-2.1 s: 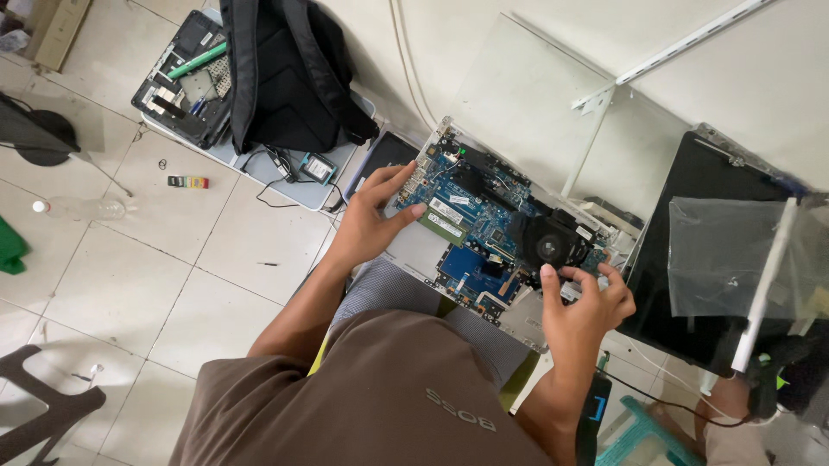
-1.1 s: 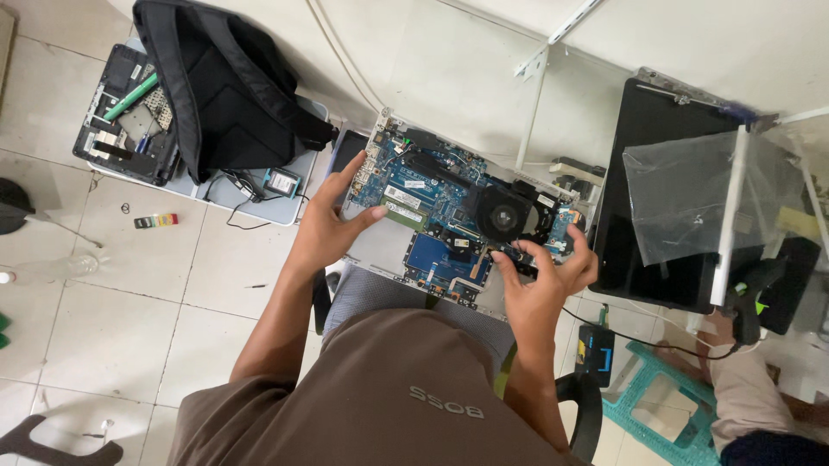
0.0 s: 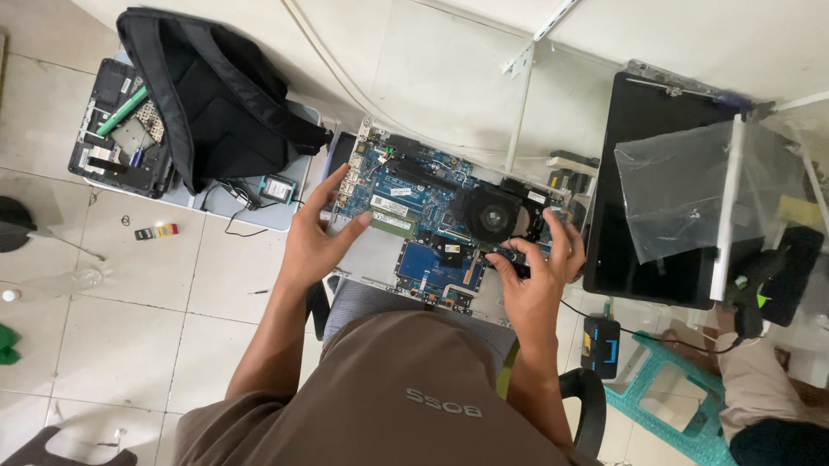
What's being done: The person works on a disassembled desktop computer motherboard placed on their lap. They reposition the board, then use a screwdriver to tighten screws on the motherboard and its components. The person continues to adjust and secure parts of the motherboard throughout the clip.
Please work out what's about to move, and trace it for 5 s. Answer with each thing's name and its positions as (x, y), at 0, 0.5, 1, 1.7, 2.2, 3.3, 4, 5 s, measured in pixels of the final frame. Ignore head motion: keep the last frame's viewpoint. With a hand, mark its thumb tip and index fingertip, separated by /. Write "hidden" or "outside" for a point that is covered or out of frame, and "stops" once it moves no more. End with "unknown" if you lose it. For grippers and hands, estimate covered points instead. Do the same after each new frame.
left hand: (370, 219)/(342, 167) (369, 218)/(342, 162) (344, 201)/(343, 167) (356, 161)/(350, 148) (438, 270)/(449, 178) (432, 152)/(439, 136) (390, 137)/(390, 93) (357, 132)/(362, 110)
right hand: (490, 250)/(508, 246) (489, 253)/(507, 247) (487, 259)/(511, 249) (483, 255)/(503, 248) (501, 232)/(523, 209) (475, 249)/(464, 183) (469, 253)/(454, 174) (406, 157)/(410, 144)

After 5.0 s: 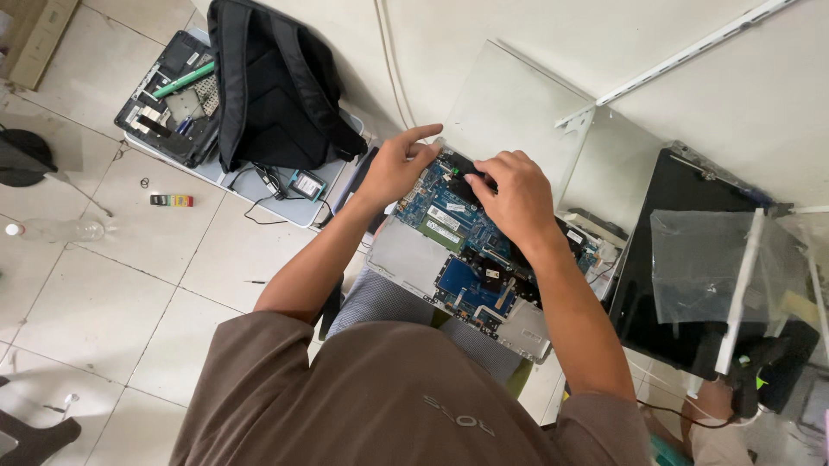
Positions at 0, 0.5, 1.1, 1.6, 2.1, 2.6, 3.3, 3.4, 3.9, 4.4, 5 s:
blue laptop motherboard with fan in silver chassis: (487, 241) (488, 239) (490, 246) (484, 256) (478, 247) (487, 242) (500, 246) (501, 246) (505, 239) (515, 234) (515, 234)
long screwdriver with blue handle: (725, 183) (725, 183) (725, 183) (725, 183) (725, 183) (725, 183) (725, 183) (725, 183) (725, 183) (704, 177) (710, 171)
left hand: (432, 145)/(439, 126) (452, 152)/(443, 124) (409, 193)/(403, 174) (403, 220)/(388, 210) (402, 217)/(391, 213) (408, 208)/(396, 210) (415, 194)/(398, 199) (412, 191)/(395, 196) (412, 180)/(398, 185) (428, 203)/(408, 190) (433, 222)/(421, 189)
right hand: (471, 177)/(477, 166) (473, 182)/(468, 174) (480, 184)/(464, 168) (424, 207)/(407, 195) (419, 208)/(405, 205) (474, 210)/(456, 184) (724, 405)/(731, 388) (738, 420)/(747, 408) (826, 406)/outside (741, 202)/(737, 203) (740, 189)/(751, 197)

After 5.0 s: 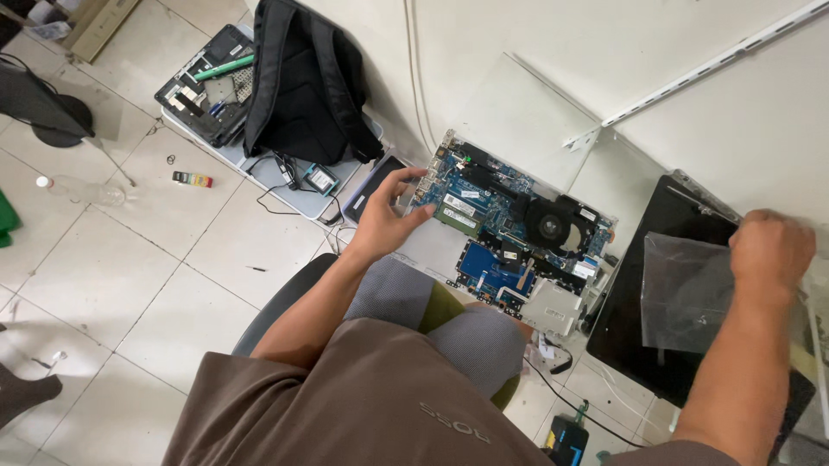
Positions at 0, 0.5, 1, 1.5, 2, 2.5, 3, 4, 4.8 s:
long screwdriver with blue handle: (715, 211) (738, 230) (554, 353) (555, 373) (550, 364) (542, 345) (536, 325) stops
left hand: (432, 207)/(425, 174) (439, 209)/(431, 177) (527, 347)/(535, 326) (532, 358)/(536, 347) (532, 350)/(546, 342) (532, 327)/(531, 319) (520, 284)/(516, 282) (470, 254)/(484, 260) (473, 261)/(480, 266)
right hand: (744, 232)/(755, 240) (778, 261)/(776, 253) (604, 390)/(606, 380) (603, 413)/(592, 395) (605, 411)/(588, 383) (588, 377)/(572, 361) (577, 359)/(570, 349) (585, 368)/(589, 356) (586, 368)/(587, 355)

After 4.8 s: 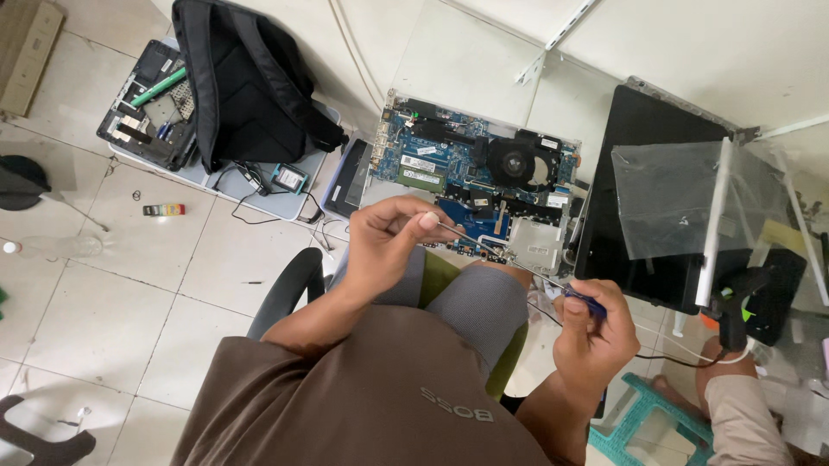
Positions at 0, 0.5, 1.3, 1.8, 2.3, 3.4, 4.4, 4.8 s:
long screwdriver with blue handle: (518, 264) (517, 262) (522, 232) (457, 153) (445, 146) (392, 140) (378, 134) (379, 136)
left hand: (434, 217)/(443, 221) (441, 220)/(446, 218) (352, 174)/(330, 150) (386, 201)/(365, 167) (393, 244)/(379, 170) stops
right hand: (573, 296)/(572, 284) (575, 290)/(563, 280) (560, 255)/(565, 243) (501, 153)/(500, 147) (484, 141)/(483, 137) (427, 137)/(424, 136) (370, 140)/(413, 122) (369, 135)/(412, 130)

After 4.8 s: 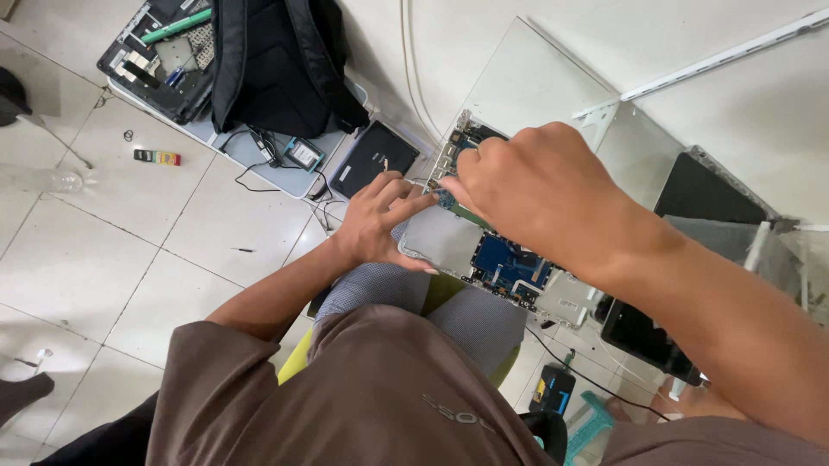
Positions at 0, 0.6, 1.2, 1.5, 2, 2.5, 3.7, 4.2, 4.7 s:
long screwdriver with blue handle: (460, 185) (459, 186) (468, 175) (465, 172) (496, 192) (585, 202) (579, 359) (568, 352) (568, 354)
left hand: (436, 276)/(434, 201) (435, 276)/(436, 201) (436, 275)/(437, 199) (439, 275)/(436, 199) (445, 168)/(433, 135) (456, 184)/(412, 158) (557, 360)/(568, 346) (563, 359)/(562, 349) (557, 350)/(559, 346)
right hand: (449, 182)/(499, 188) (480, 192)/(491, 183) (460, 183)/(511, 169) (463, 184)/(502, 172) (518, 199)/(527, 185) (609, 223)/(619, 203) (602, 383)/(617, 378) (591, 373)/(610, 371) (593, 378)/(603, 371)

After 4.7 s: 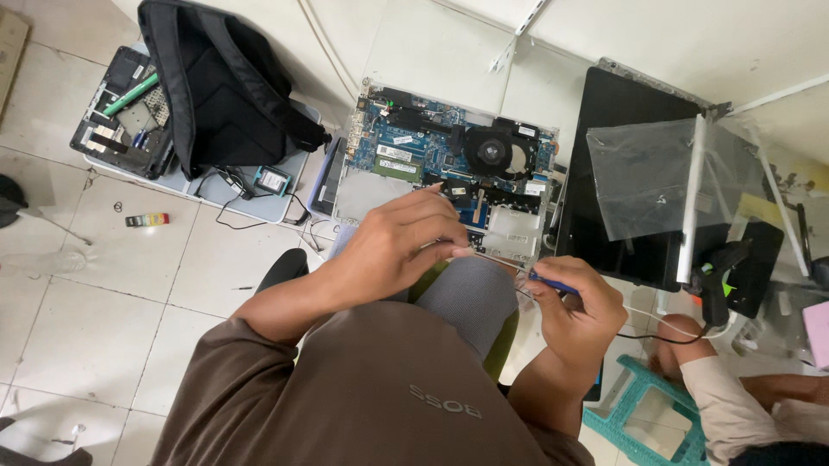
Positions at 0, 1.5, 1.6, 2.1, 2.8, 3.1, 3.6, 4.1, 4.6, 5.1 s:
long screwdriver with blue handle: (500, 261) (497, 265) (497, 265) (491, 259) (489, 250) (502, 242) (498, 241) (496, 241) (474, 216) (481, 139)
left hand: (471, 250)/(471, 245) (461, 252)/(456, 237) (460, 250)/(455, 229) (464, 242)/(457, 235) (467, 225)/(457, 210) (387, 169)/(413, 176) (397, 177)/(418, 191) (398, 184)/(413, 192) (355, 172)/(396, 158) (352, 121)/(351, 102)
right hand: (528, 277)/(537, 269) (521, 278)/(532, 274) (521, 279)/(532, 273) (516, 275)/(525, 269) (517, 268)/(525, 262) (546, 272)/(554, 262) (539, 269)/(549, 259) (534, 268)/(543, 256) (518, 240)/(518, 231) (525, 149)/(530, 141)

